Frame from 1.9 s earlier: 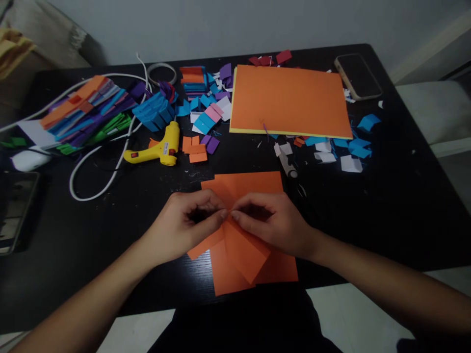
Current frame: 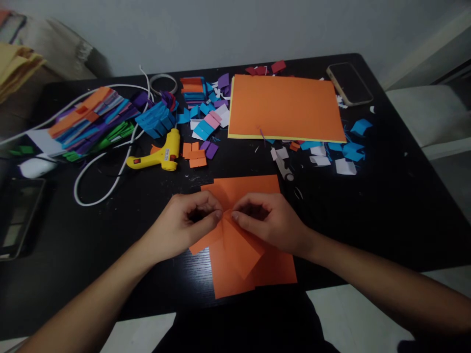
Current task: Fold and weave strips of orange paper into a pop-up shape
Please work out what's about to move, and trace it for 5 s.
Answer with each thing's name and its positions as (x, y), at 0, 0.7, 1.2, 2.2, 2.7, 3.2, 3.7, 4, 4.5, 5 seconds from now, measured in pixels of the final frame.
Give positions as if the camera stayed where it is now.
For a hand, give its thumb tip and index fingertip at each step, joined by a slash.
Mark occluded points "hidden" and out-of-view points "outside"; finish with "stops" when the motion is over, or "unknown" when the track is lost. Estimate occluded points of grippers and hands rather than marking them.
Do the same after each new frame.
folded orange paper piece: (235, 241) (217, 225) (224, 235) (227, 208) (231, 222) (220, 237) (220, 230) (220, 237) (228, 242) (240, 229)
left hand: (221, 214)/(219, 222) (219, 209)/(218, 218) (227, 215)/(224, 223) (228, 221)/(230, 202) (221, 222)/(225, 211) (220, 223)/(226, 214) (221, 228)/(221, 220) (227, 232)/(220, 230) (225, 233)/(222, 230) (223, 232)/(222, 230)
right hand: (230, 218)/(231, 219) (236, 206)/(227, 199) (236, 217)/(230, 214) (235, 200)/(237, 191) (240, 203)/(240, 199) (238, 211)/(230, 215) (235, 241)/(223, 234) (240, 236)/(223, 238) (241, 239)/(231, 242) (241, 236)/(249, 231)

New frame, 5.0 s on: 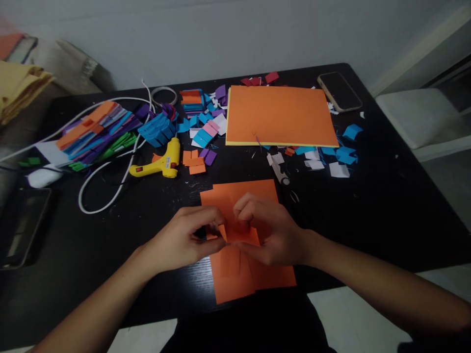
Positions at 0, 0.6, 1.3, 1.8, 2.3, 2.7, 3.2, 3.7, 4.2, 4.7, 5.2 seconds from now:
folded orange paper piece: (238, 233) (239, 244) (223, 264) (218, 258) (218, 260) (216, 258) (216, 258) (223, 260) (220, 262) (220, 271) (234, 267)
left hand: (223, 237)/(221, 235) (221, 219)/(218, 237) (224, 239)/(226, 238) (223, 224)/(225, 224) (222, 226)/(224, 224) (222, 222)/(225, 223) (223, 222)/(224, 221) (219, 226)/(225, 226) (223, 225)/(221, 220) (225, 233)/(223, 226) (225, 230)/(224, 225)
right hand: (239, 240)/(247, 235) (241, 240)/(250, 246) (238, 244)/(234, 261) (232, 218)/(230, 212) (229, 225)/(226, 217) (230, 225)/(227, 216) (231, 225)/(227, 217) (230, 225)/(229, 219) (233, 232)/(228, 221) (232, 241)/(226, 231) (235, 238)/(229, 235)

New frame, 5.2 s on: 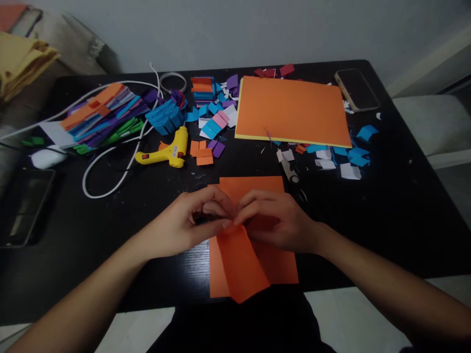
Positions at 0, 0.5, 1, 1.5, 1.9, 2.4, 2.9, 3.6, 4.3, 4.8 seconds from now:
folded orange paper piece: (240, 261) (235, 252) (240, 248) (243, 245) (236, 257) (234, 260) (232, 259) (230, 258) (237, 242) (243, 222)
left hand: (231, 224)/(231, 218) (229, 223)/(229, 215) (231, 217)/(232, 226) (231, 224)/(232, 230) (233, 230)/(233, 236) (229, 236)/(232, 245) (221, 236)/(228, 241) (229, 237)/(230, 242) (230, 208)/(231, 211) (228, 201)/(224, 206)
right hand: (241, 232)/(236, 229) (241, 227)/(234, 222) (240, 227)/(235, 221) (239, 230)/(235, 220) (237, 240)/(233, 226) (236, 244)/(232, 232) (237, 244)/(234, 232) (237, 245)/(232, 231) (240, 215)/(238, 208) (262, 266)/(249, 198)

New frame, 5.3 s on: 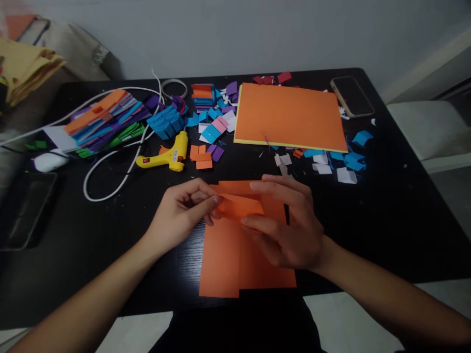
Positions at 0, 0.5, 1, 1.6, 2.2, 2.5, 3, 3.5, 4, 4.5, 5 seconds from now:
folded orange paper piece: (239, 208) (240, 202) (242, 198) (250, 199) (247, 199) (247, 208) (246, 198) (248, 208) (256, 226) (258, 227) (253, 230)
left hand: (226, 199)/(218, 204) (224, 201)/(218, 204) (225, 203)/(218, 207) (230, 208)/(227, 214) (230, 212)/(228, 218) (229, 214)/(226, 220) (229, 215)/(226, 220) (231, 216)/(226, 222) (225, 224)/(220, 228) (227, 213)/(226, 204) (227, 212)/(228, 200)
right hand: (254, 220)/(248, 224) (261, 218)/(256, 215) (253, 208)/(254, 211) (242, 216)/(269, 170) (241, 218)/(246, 184) (242, 218)/(248, 179) (236, 222)/(259, 168) (240, 214)/(251, 173) (236, 231)/(228, 210) (235, 242)/(232, 214) (245, 210)/(235, 206)

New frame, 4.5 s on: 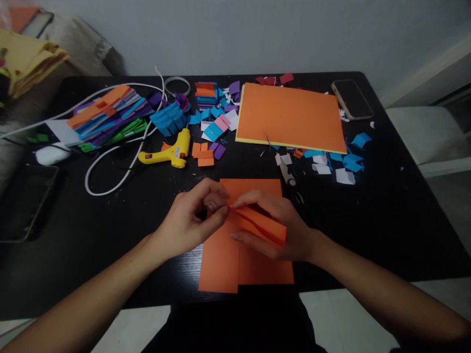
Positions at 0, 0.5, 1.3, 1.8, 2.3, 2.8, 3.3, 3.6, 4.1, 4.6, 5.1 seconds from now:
folded orange paper piece: (258, 224) (253, 226) (233, 237) (229, 240) (234, 246) (223, 227) (232, 239) (222, 237) (223, 235) (229, 228) (228, 224)
left hand: (228, 210)/(227, 201) (227, 208)/(229, 197) (230, 208)/(229, 212) (231, 208)/(230, 215) (232, 210)/(229, 214) (234, 214)/(234, 210) (227, 207)/(225, 206) (230, 210)/(228, 209) (223, 206)/(229, 206) (230, 216)/(224, 226) (228, 213)/(225, 210)
right hand: (235, 237)/(233, 210) (245, 207)/(235, 203) (233, 224)/(236, 210) (232, 224)/(236, 214) (243, 225)/(229, 220) (238, 226)/(238, 217) (242, 223)/(237, 207) (237, 226)/(239, 206) (236, 222)/(235, 202) (236, 212)/(234, 197) (238, 211)/(239, 199)

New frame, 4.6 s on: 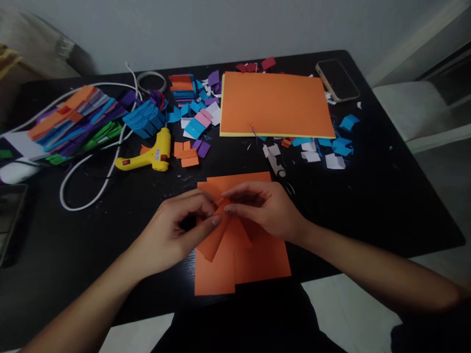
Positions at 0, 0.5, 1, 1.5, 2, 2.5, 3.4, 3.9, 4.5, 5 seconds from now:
folded orange paper piece: (219, 229) (216, 226) (217, 222) stops
left hand: (219, 217)/(213, 228) (217, 214)/(214, 211) (217, 212)/(221, 204) (214, 209)/(220, 201) (213, 207)/(217, 199) (212, 204)/(216, 197) (214, 206)/(218, 199) stops
right hand: (224, 212)/(222, 197) (226, 211)/(226, 198) (226, 211)/(227, 199) (227, 209)/(226, 197) (227, 209)/(226, 197) (233, 199)/(226, 194) (228, 203)/(228, 201) stops

